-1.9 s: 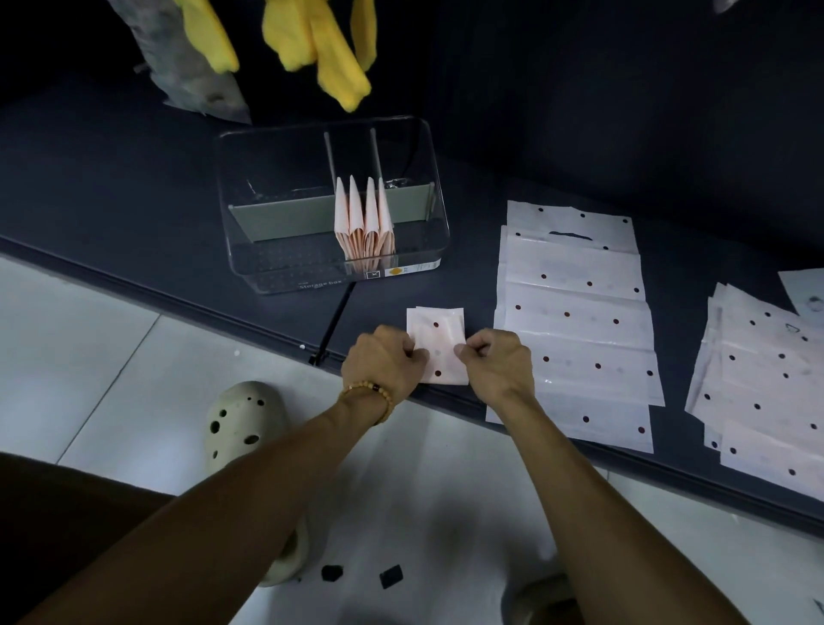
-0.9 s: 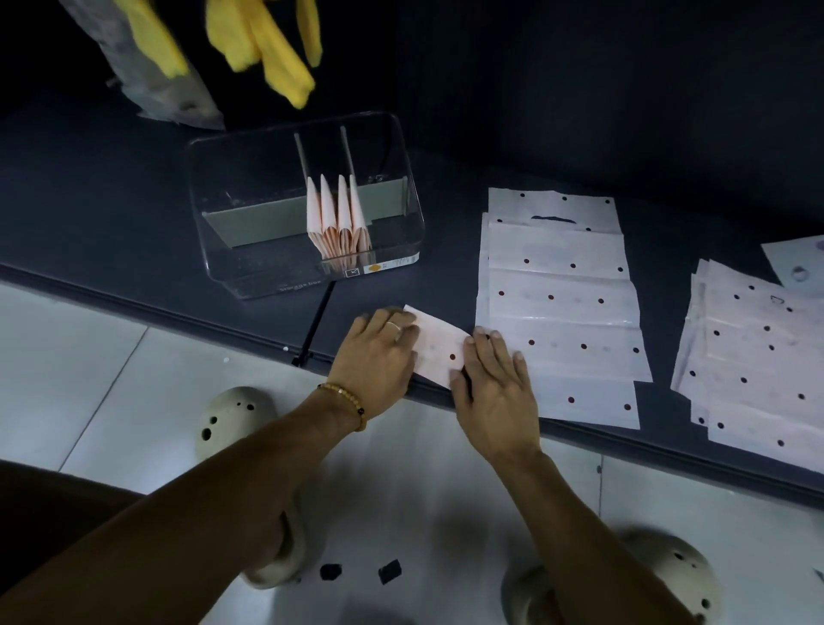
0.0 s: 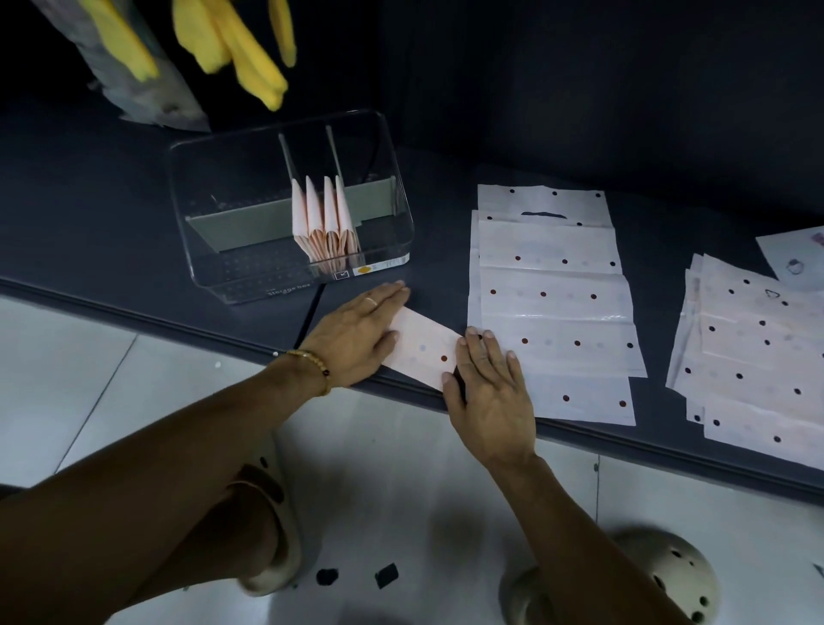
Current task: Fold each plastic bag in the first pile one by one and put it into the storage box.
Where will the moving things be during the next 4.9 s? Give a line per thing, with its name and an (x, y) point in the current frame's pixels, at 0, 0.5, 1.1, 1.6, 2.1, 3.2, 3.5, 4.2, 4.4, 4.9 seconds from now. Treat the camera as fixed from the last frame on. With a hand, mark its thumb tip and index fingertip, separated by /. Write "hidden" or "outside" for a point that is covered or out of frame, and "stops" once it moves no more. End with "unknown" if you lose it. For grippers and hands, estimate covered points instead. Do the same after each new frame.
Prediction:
pink polka-dot plastic bag: (424, 348) (429, 339) (433, 220) (342, 211) (325, 209) (345, 215) stops
pink polka-dot plastic bag: (554, 299) (554, 299) (554, 299) (554, 299) (554, 299) (543, 302) (535, 299) (463, 333) (473, 325) (474, 318)
bunch of folded pink bags: (324, 223) (324, 223) (323, 208) (297, 218) (304, 210) (317, 222) stops
left hand: (397, 328)/(404, 281) (426, 315)/(423, 319) (355, 209)/(306, 188) (295, 232)/(277, 206) (298, 225)/(291, 201) (514, 330)/(516, 331) (495, 319)/(495, 320) (417, 368)/(409, 340) (409, 339)/(413, 331) (415, 312)/(399, 338)
right hand: (448, 376)/(462, 339) (447, 345)/(472, 303) (449, 222)/(447, 214) (350, 207)/(355, 203) (319, 233)/(316, 236) (601, 352)/(593, 357) (572, 334)/(578, 324) (509, 357)/(506, 354) (522, 347)/(518, 350) (545, 336)/(561, 362)

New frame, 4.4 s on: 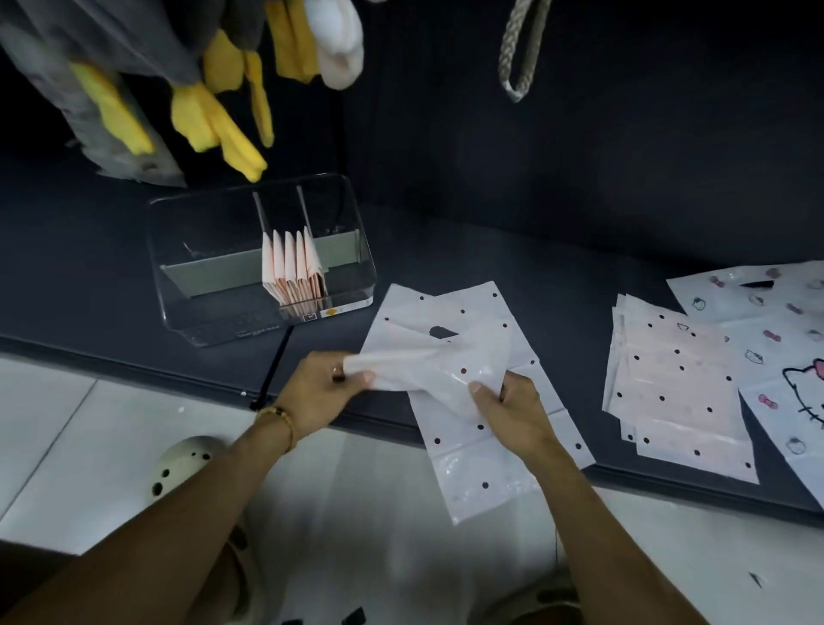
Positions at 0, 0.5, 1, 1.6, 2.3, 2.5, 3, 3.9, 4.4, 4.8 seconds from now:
pink polka-dot plastic bag: (431, 360) (433, 354) (417, 362) (411, 361) (414, 363) (413, 363) (414, 366) (415, 371) stops
left hand: (373, 375)/(376, 367) (379, 349)/(364, 374) (361, 366)/(343, 383) (356, 361)/(341, 375) (376, 401)/(382, 365) (378, 402)/(384, 366) (378, 395)/(392, 358) (362, 361)/(348, 374) (358, 348)/(335, 361) (356, 378)/(374, 348)
right hand: (475, 379)/(472, 381) (496, 368)/(510, 391) (473, 363)/(481, 382) (477, 356)/(481, 371) (478, 357)/(487, 365) (443, 373)/(450, 351) (472, 406)/(471, 367) (480, 364)/(490, 377) (476, 356)/(482, 366) (476, 359)/(483, 365)

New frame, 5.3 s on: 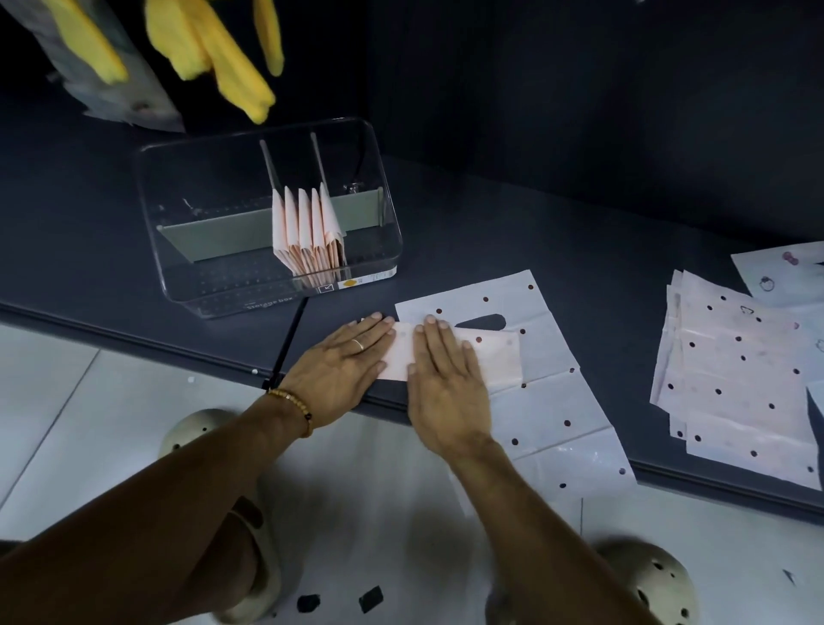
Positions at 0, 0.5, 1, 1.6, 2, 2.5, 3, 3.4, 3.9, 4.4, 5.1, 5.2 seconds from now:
pink polka-dot plastic bag: (440, 354) (445, 367) (445, 355) (444, 348) (443, 347) (460, 348) (473, 358) (472, 359) (466, 353) (452, 358) (423, 226) (399, 219)
left hand: (382, 359)/(392, 320) (398, 421)/(395, 375) (380, 403)/(396, 387) (417, 358)/(402, 385) (425, 339)/(408, 353) (446, 344)/(454, 329) (446, 363)/(459, 344) (462, 349)/(478, 319) (456, 328)/(468, 293) (456, 334)/(457, 334) (343, 233)/(274, 193) (304, 232)/(262, 202)
right hand: (416, 369)/(423, 327) (508, 356)/(501, 318) (429, 412)/(425, 375) (464, 363)/(464, 367) (476, 341)/(472, 358) (483, 314)/(482, 321) (487, 374)/(496, 341) (488, 376)/(497, 342) (484, 374)/(495, 338) (489, 362)/(511, 326) (430, 233)/(435, 227) (404, 227)/(406, 222)

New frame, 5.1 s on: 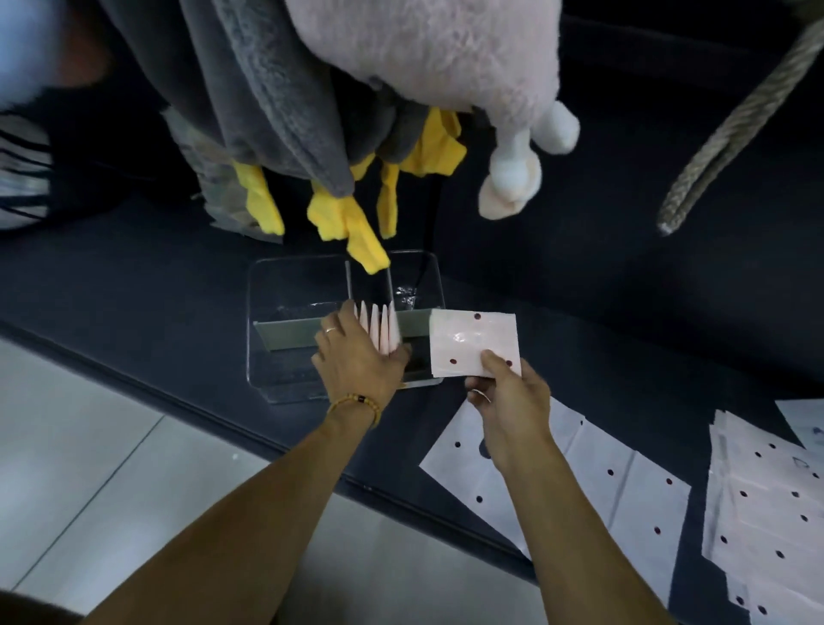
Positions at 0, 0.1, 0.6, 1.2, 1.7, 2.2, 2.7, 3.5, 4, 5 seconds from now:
pink polka-dot plastic bag: (474, 344) (453, 335) (386, 336) (398, 333) (391, 337) stops
pink polka-dot plastic bag: (566, 479) (566, 479) (566, 479) (566, 479) (554, 479) (551, 477) (549, 483) (563, 461) stops
bunch of folded pink bags: (376, 329) (364, 326) (350, 338) (368, 336) stops
left hand: (404, 344)/(353, 305) (371, 339)/(341, 311) (353, 351)/(337, 329) (352, 344)/(349, 331) (567, 537)/(547, 478) (542, 521)/(578, 505) (524, 600)/(543, 507) (536, 437)/(504, 464) (507, 435)/(492, 415) (540, 490)/(547, 450)
right hand: (482, 354)/(486, 349) (459, 346)/(461, 342) (385, 343)/(386, 346) (413, 337)/(405, 342) (595, 528)/(626, 485) outside/(595, 516) (603, 557)/(594, 564) (625, 485)/(631, 500) (620, 481)/(634, 501) (612, 531)/(614, 481)

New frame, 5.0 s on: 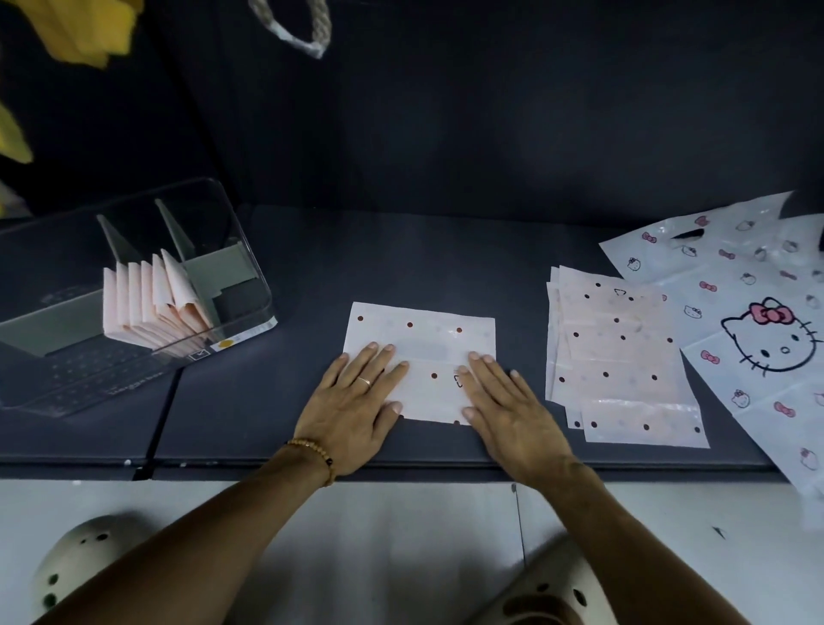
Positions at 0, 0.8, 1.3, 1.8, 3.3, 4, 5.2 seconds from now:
pink polka-dot plastic bag: (420, 363) (412, 376) (404, 389) (398, 389) (391, 396) (394, 412) (391, 415)
left hand: (395, 398)/(400, 357) (381, 380)/(367, 402) (349, 363)/(322, 378) (357, 396)/(368, 356) (371, 396)/(363, 413) (380, 424)/(372, 405) (386, 388)/(388, 388)
right hand: (468, 409)/(464, 364) (463, 392)/(464, 390) (465, 368)/(478, 381) (424, 378)/(430, 360) (416, 391)/(418, 397) (420, 431)/(430, 396) (411, 417)/(440, 368)

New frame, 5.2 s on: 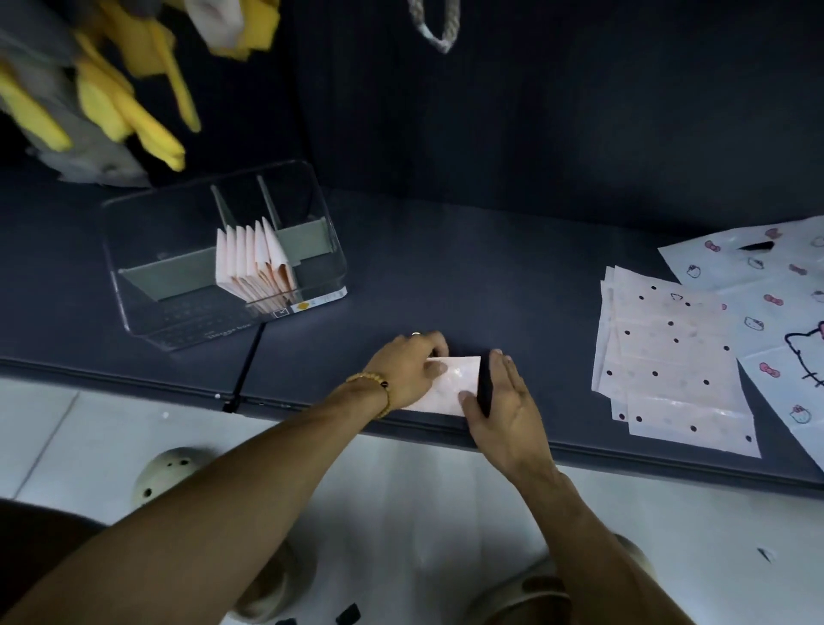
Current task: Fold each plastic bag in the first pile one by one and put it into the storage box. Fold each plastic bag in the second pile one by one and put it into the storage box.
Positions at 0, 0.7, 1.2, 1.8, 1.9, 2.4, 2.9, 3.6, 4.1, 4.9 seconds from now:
pink polka-dot plastic bag: (444, 384) (317, 247) (252, 263) (284, 257) (309, 255) (399, 239) stops
small pink polka-dot plastic bag: (680, 361) (680, 361) (680, 361) (680, 361) (680, 361) (680, 361) (646, 367) (547, 351) (478, 362) (472, 365)
clear storage box with dividers: (225, 255) (225, 255) (225, 255) (241, 256) (268, 253) (349, 228) stops
bunch of folded pink bags: (249, 265) (241, 261) (225, 262) (251, 267) (276, 264) (370, 240) stops
left hand: (441, 359)/(443, 359) (244, 271)/(206, 253) (237, 275)/(216, 262) (247, 317)/(255, 311) (266, 311)/(278, 304) (365, 284)/(366, 272) (598, 350)/(597, 330) (588, 374)/(612, 367) (471, 364)/(474, 362) (462, 341)/(451, 335)
right hand: (462, 388)/(492, 348) (330, 266)/(326, 266) (256, 275)/(260, 281) (289, 272)/(294, 284) (310, 270)/(317, 285) (453, 253)/(456, 248) (681, 390)/(717, 374) (633, 370)/(625, 371) (544, 424)/(528, 383) (541, 359)/(553, 380)

